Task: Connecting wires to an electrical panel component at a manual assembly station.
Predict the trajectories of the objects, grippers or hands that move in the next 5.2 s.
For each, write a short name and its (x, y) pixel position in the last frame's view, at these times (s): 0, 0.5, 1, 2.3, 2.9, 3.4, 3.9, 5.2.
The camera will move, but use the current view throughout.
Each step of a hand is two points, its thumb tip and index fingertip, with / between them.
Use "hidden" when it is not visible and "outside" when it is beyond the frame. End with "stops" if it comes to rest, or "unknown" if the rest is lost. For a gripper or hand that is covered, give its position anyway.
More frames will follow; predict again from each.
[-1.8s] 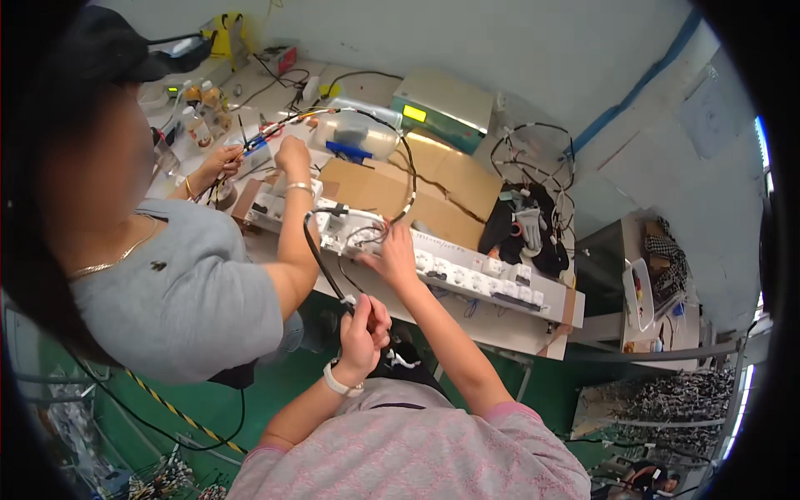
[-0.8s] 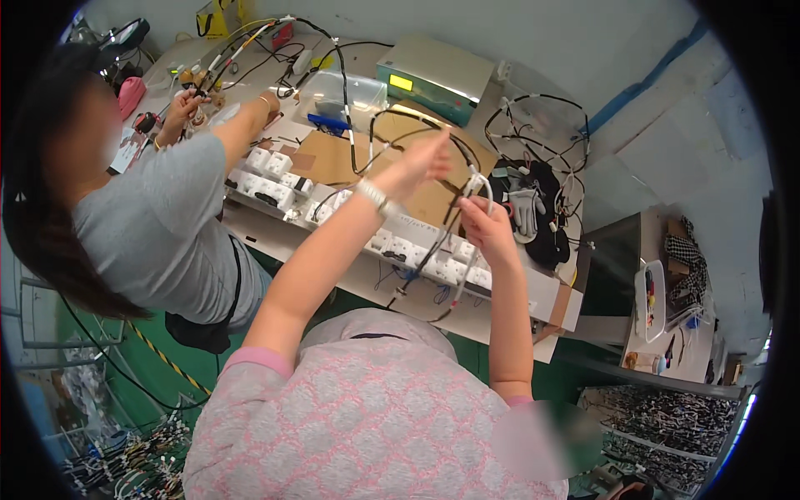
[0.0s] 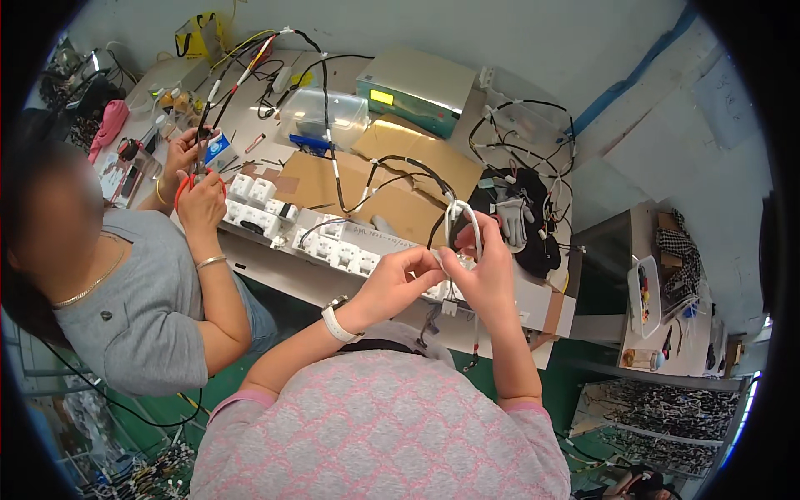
black wire harness with white tape: (406, 169) (396, 173) (397, 200) (369, 201) (369, 208) (367, 194) (369, 194) (377, 193)
left hand: (440, 273)/(441, 271) (444, 238)/(455, 247) (378, 268)/(386, 263) (335, 289)/(330, 285) (322, 281)/(323, 274) (323, 274)/(322, 268) (330, 265)/(324, 261) (351, 277)/(338, 288)
right hand: (452, 247)/(459, 231) (506, 230)/(504, 209) (426, 212)/(421, 239) (351, 284)/(341, 274) (338, 258)/(336, 250) (343, 239)/(337, 227) (335, 237)/(335, 231) (373, 222)/(374, 220)

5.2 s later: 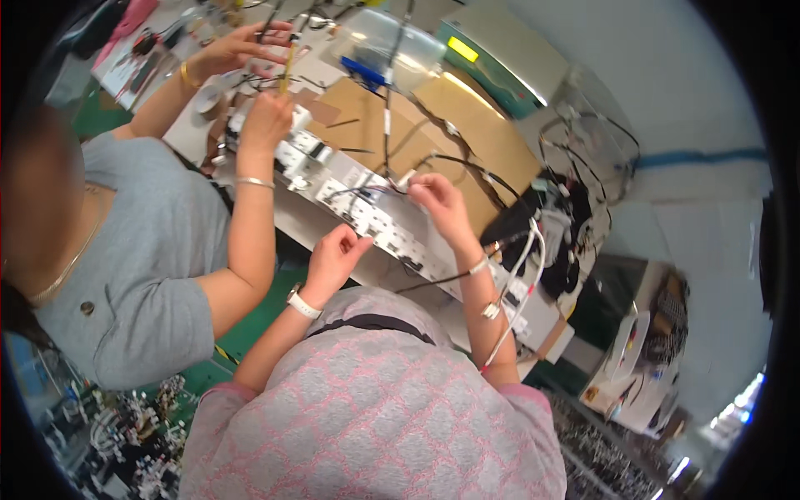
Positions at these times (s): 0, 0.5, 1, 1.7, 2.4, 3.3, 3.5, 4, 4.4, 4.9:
black wire harness with white tape: (431, 160) (458, 185) (435, 190) (420, 176) (414, 169) (410, 154) (410, 151) (409, 152) (420, 164) (435, 173)
left hand: (374, 245)/(354, 253) (412, 314)/(406, 306) (324, 294)/(320, 299) (342, 256)/(340, 258) (358, 267)/(352, 261) (369, 246)/(364, 244) (371, 247)/(362, 241) (369, 240)/(355, 242) (424, 324)/(425, 322) (439, 328)/(449, 319)
right hand: (416, 192)/(416, 188) (512, 342)/(488, 346) (447, 328)/(441, 320) (401, 261)/(399, 249) (391, 253)/(397, 250) (371, 232)/(382, 207) (373, 232)/(381, 208) (375, 235)/(381, 210) (459, 313)/(462, 295) (505, 265)/(485, 278)

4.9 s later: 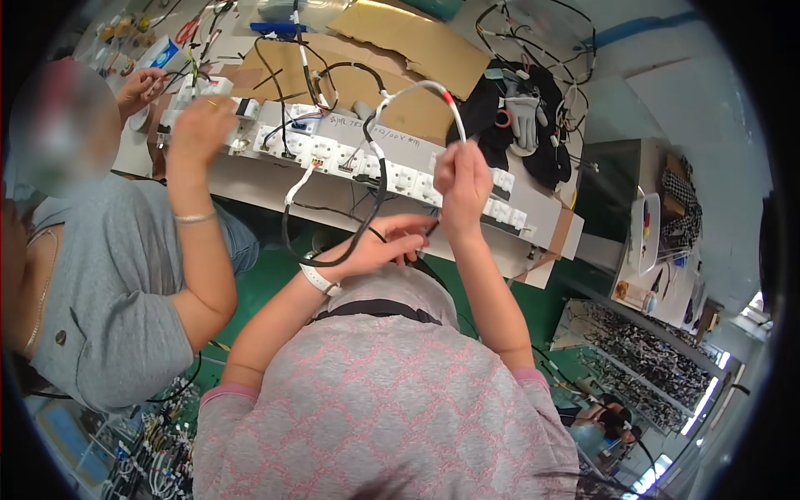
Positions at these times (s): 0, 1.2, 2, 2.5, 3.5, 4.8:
left hand: (422, 243)/(433, 231) (391, 248)/(396, 238) (388, 212)/(397, 202) (401, 215)/(404, 207) (389, 200)/(392, 192) (443, 274)/(430, 249)
right hand: (468, 146)/(452, 168) (404, 247)/(404, 237) (429, 217)/(426, 206) (435, 205)/(430, 199) (433, 204)/(435, 190) (494, 190)/(486, 193)

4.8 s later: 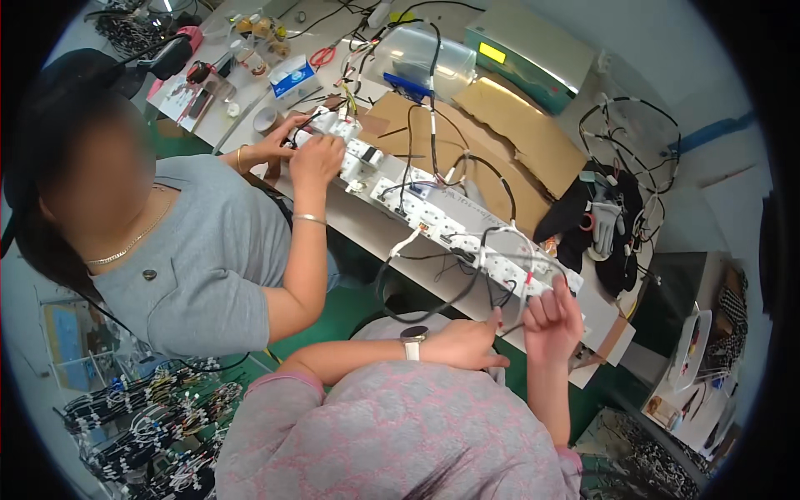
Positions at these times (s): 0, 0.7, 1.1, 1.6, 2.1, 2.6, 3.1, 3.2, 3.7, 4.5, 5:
black wire harness with white tape: (475, 162) (515, 172) (528, 174) (514, 171) (503, 173) (495, 182) (481, 188) (477, 189) (515, 242) (504, 175) (477, 169)
left hand: (500, 351)/(495, 327) (561, 301)/(562, 291) (567, 311)/(568, 303) (537, 271)/(536, 266) (530, 255)/(529, 252) (538, 258)/(541, 254) (528, 250)/(545, 251) (531, 250)/(546, 252) (543, 244)/(546, 238) (446, 340)/(455, 345) (411, 291)/(394, 273)
right hand: (562, 290)/(555, 292) (578, 305)/(548, 312) (581, 289)/(556, 278) (548, 277)/(546, 270) (549, 267)/(550, 263) (542, 268)/(547, 266) (542, 264)/(549, 263) (544, 264)/(551, 264) (551, 246)/(563, 249) (550, 239)/(555, 237) (556, 233)/(560, 230)

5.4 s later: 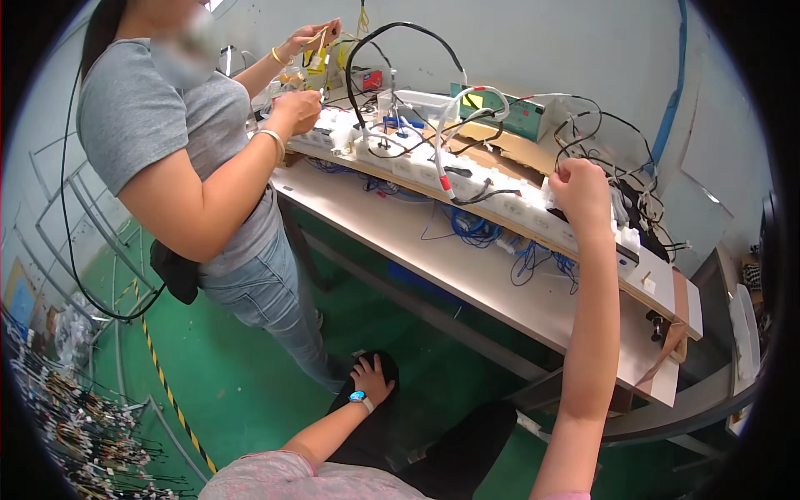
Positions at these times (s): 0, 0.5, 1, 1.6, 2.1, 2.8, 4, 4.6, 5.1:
left hand: (392, 382)/(373, 355) (393, 383)/(374, 355) (392, 383)/(374, 355) (332, 249)/(337, 245) (333, 212)/(335, 207) (326, 214)/(329, 210) (323, 224)/(330, 215) (332, 153)/(333, 162) (326, 149)/(331, 164)

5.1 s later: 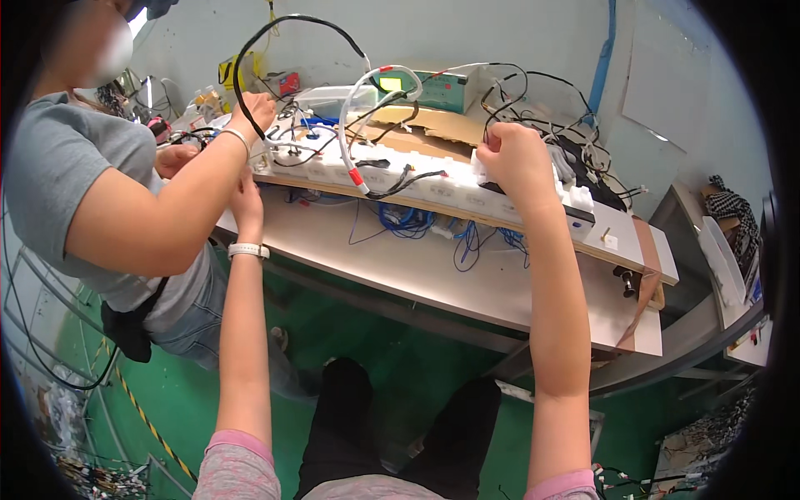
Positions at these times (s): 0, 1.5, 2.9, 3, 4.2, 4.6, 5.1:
left hand: (244, 167)/(252, 180) (243, 168)/(252, 183) (259, 190)/(242, 181) (262, 190)/(243, 180) (279, 196)/(244, 176) unknown

